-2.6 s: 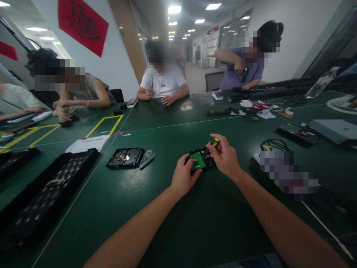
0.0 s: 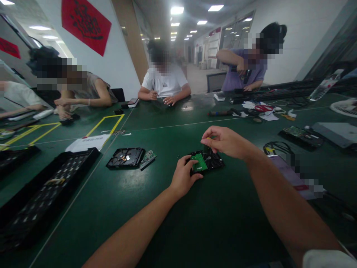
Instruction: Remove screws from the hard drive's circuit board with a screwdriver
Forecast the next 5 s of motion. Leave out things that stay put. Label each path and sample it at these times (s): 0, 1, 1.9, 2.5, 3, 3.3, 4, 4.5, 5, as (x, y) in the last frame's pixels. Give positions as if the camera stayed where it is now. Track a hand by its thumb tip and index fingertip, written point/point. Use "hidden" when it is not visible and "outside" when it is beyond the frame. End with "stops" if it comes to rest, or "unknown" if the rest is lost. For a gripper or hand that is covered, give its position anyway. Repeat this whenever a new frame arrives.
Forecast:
right hand: (202, 142)/(202, 141) (204, 140)/(204, 143) (203, 142)/(203, 144) (203, 144)/(202, 142) (206, 143)/(204, 142) (205, 139)/(202, 140) (209, 139)/(207, 139) (205, 138)/(213, 140) (210, 142)/(204, 142)

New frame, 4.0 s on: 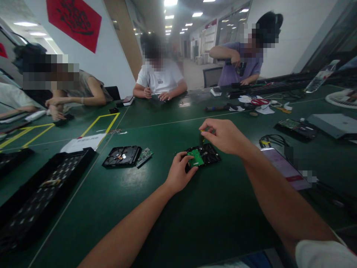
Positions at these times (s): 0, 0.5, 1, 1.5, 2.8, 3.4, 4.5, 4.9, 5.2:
left hand: (196, 168)/(194, 157) (196, 168)/(194, 157) (196, 168)/(194, 157) (196, 167)/(194, 157) (196, 166)/(194, 157) (174, 156)/(176, 151) (197, 184)/(203, 170) (172, 154)/(172, 148) (179, 152)/(180, 150)
right hand: (203, 134)/(201, 133) (199, 133)/(208, 134) (205, 137)/(199, 136) (199, 140)/(203, 138) (200, 141)/(203, 140) (203, 144)/(201, 140) (205, 144)/(200, 142) (204, 143)/(202, 141) (203, 140)/(204, 141)

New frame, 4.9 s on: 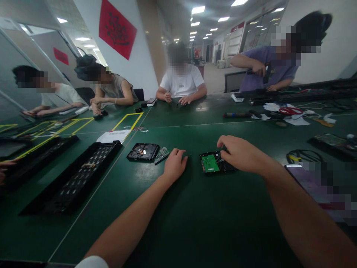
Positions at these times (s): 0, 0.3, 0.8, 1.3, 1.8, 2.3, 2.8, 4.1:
left hand: (188, 156)/(188, 151) (194, 155)/(195, 153) (189, 155)/(188, 152) stops
right hand: (222, 150)/(220, 147) (221, 147)/(222, 147) (221, 150)/(220, 145) (218, 149)/(215, 146) (220, 150)/(216, 148) (218, 150)/(216, 147) (218, 147)/(218, 140) (220, 142)/(216, 141)

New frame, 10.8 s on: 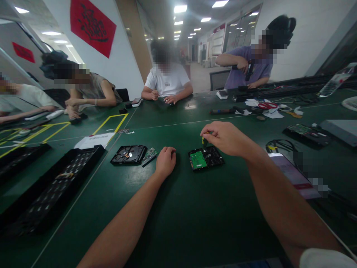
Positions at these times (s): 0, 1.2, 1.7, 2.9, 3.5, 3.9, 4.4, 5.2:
yellow and black screwdriver: (203, 139) (212, 134) (200, 139) (205, 139) (208, 139) (201, 142) (204, 142) (205, 142)
left hand: (173, 153)/(176, 151) (199, 168)/(198, 157) (197, 170)/(196, 156) stops
right hand: (205, 135)/(202, 137) (201, 132)/(214, 137) (204, 137)/(195, 136) (202, 142)/(199, 141) (199, 140)/(203, 143) (201, 136)/(201, 139) (201, 134)/(201, 141) (202, 134)/(202, 138)

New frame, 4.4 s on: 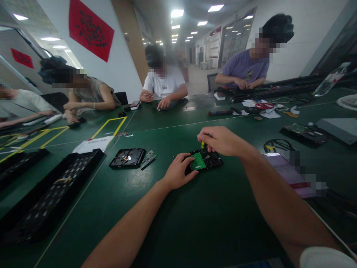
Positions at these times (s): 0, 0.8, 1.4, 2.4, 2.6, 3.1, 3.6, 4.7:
yellow and black screwdriver: (202, 144) (204, 143) (202, 144) (200, 143) (201, 143) (207, 139) (211, 143) (213, 145)
right hand: (199, 136)/(199, 142) (200, 136)/(200, 139) (199, 137)/(202, 139) (198, 137)/(203, 138) (199, 137)/(203, 137) (204, 143)/(201, 134) (207, 149)/(210, 133) (211, 151)/(214, 134)

